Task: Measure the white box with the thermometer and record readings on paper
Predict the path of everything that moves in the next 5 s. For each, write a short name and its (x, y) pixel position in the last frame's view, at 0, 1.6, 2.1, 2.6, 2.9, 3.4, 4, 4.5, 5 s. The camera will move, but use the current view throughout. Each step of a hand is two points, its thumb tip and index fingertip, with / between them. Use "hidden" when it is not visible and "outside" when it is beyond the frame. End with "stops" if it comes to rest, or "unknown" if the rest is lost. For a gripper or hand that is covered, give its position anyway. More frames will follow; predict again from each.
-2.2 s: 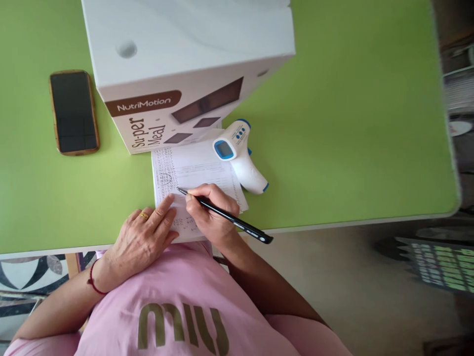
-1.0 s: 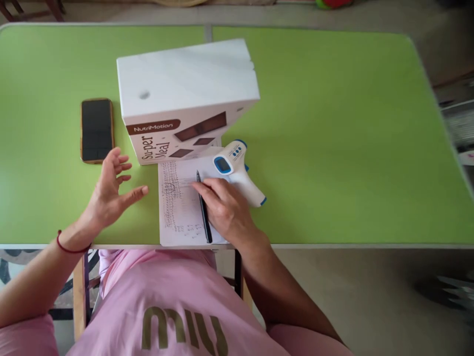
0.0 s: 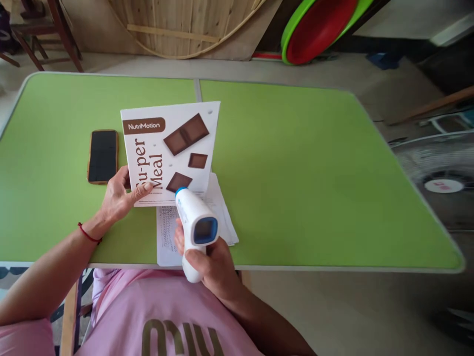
white NutriMotion box: (169, 154) (173, 159) (170, 153) (175, 143) (173, 141) (179, 141) stops
white and blue infrared thermometer: (196, 227) hidden (213, 209) (227, 187) (217, 188) (220, 194) stops
black pen: (187, 224) (187, 224) (187, 224) (187, 224) (187, 224) (187, 220) (213, 231) (218, 231) (211, 238)
left hand: (154, 183)/(145, 176) (157, 188)/(144, 175) (156, 187)/(143, 170) (154, 179)/(142, 164) (154, 177)/(146, 163) (161, 239)/(162, 224) (174, 258)/(182, 240) (169, 253)/(182, 236) (174, 254)/(183, 235)

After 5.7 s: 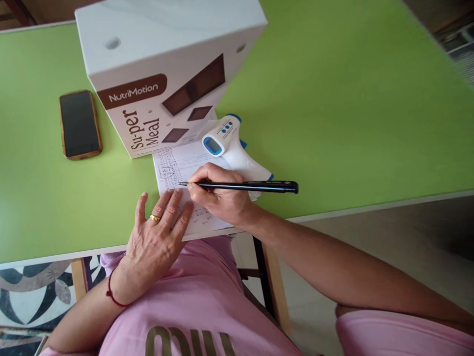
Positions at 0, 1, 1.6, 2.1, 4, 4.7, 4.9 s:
white NutriMotion box: (167, 75) (167, 75) (167, 75) (167, 75) (154, 87) (167, 114) (165, 113)
white and blue infrared thermometer: (231, 146) (231, 146) (231, 146) (231, 146) (219, 144) (203, 206) (191, 202)
black pen: (238, 186) (238, 190) (244, 187) (250, 186) (209, 209) stops
left hand: (183, 229)/(190, 204) (183, 227)/(190, 204) (185, 230)/(190, 206) (184, 228)/(190, 206) (151, 146)/(123, 108) (148, 152)/(136, 140) (149, 152)/(136, 141)
right hand: (189, 184)/(194, 192) (190, 184)/(196, 193) (196, 182)/(200, 192) (196, 182)/(203, 190) (213, 163)/(223, 149) (200, 216)/(188, 215) (185, 213)/(176, 212)

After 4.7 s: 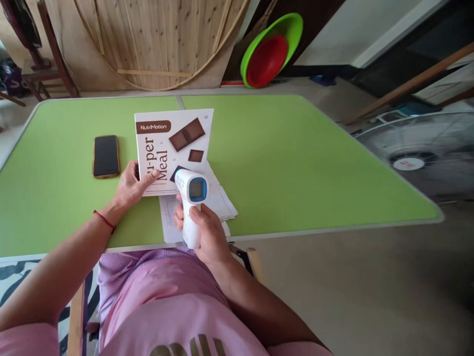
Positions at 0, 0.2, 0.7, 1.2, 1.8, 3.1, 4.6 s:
white NutriMotion box: (173, 151) (171, 151) (172, 150) (172, 150) (167, 143) (173, 137) (173, 137)
white and blue infrared thermometer: (191, 201) (185, 200) (187, 201) (186, 201) (217, 191) (215, 182) (215, 182)
black pen: (196, 205) (196, 205) (196, 205) (196, 205) (196, 205) (205, 206) (216, 205)
left hand: (159, 172)/(150, 166) (160, 172)/(150, 167) (161, 172)/(151, 167) (162, 174)/(151, 165) (158, 172)/(142, 158) (158, 214)/(152, 206) (182, 244)/(181, 217)
right hand: (189, 206)/(184, 214) (181, 207)/(175, 213) (184, 207)/(176, 216) (181, 208)/(173, 211) (206, 201)/(200, 198) (203, 197)/(191, 187) (184, 203)/(184, 206)

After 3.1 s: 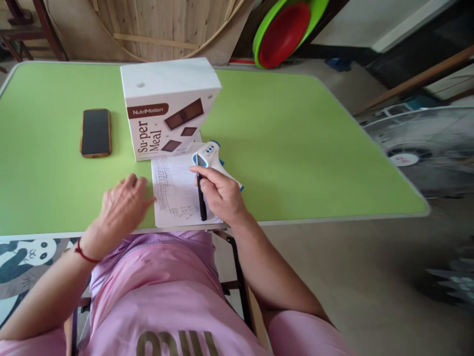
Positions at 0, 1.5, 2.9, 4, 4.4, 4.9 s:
black pen: (201, 190) (212, 189) (217, 189) stops
left hand: (151, 198)/(144, 189) (174, 228)/(174, 201) stops
right hand: (199, 180)/(186, 170) (178, 186)/(178, 190) (180, 187)/(182, 191) stops

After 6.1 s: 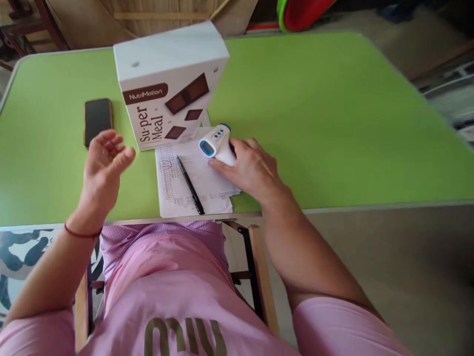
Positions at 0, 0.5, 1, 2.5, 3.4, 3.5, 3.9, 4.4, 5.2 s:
white NutriMotion box: (169, 86) (170, 88) (171, 90) (188, 88) (163, 79) (163, 80) (163, 83) (165, 87) (169, 94)
white and blue infrared thermometer: (219, 145) (245, 85) (194, 155) (193, 170) (227, 167) (235, 162) (216, 143) (212, 154) (212, 154)
black pen: (190, 185) (190, 185) (190, 185) (190, 185) (190, 185) (190, 185) (190, 185) (190, 185) (231, 185)
right hand: (210, 161)/(224, 146) (228, 108)/(213, 114) (186, 164)/(183, 162) (184, 179)/(183, 176) (217, 178)/(213, 177) (223, 170)/(221, 170) (213, 160)/(222, 148) (188, 172)/(193, 161) (197, 177)/(198, 172)

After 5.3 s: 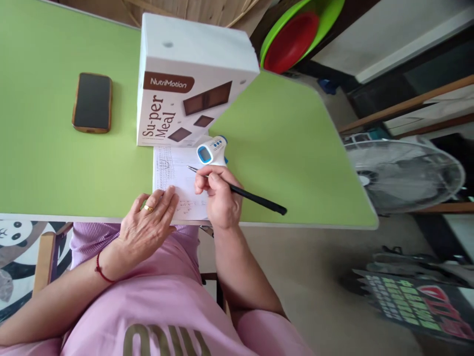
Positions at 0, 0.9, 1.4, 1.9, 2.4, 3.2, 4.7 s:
black pen: (238, 190) (216, 188) (215, 188) (217, 188) stops
left hand: (170, 221)/(176, 196) (165, 214)/(178, 194) stops
right hand: (207, 173)/(196, 176) (178, 180)/(178, 184) (179, 180)/(179, 185) (180, 181)/(179, 185) (181, 180)/(180, 184) stops

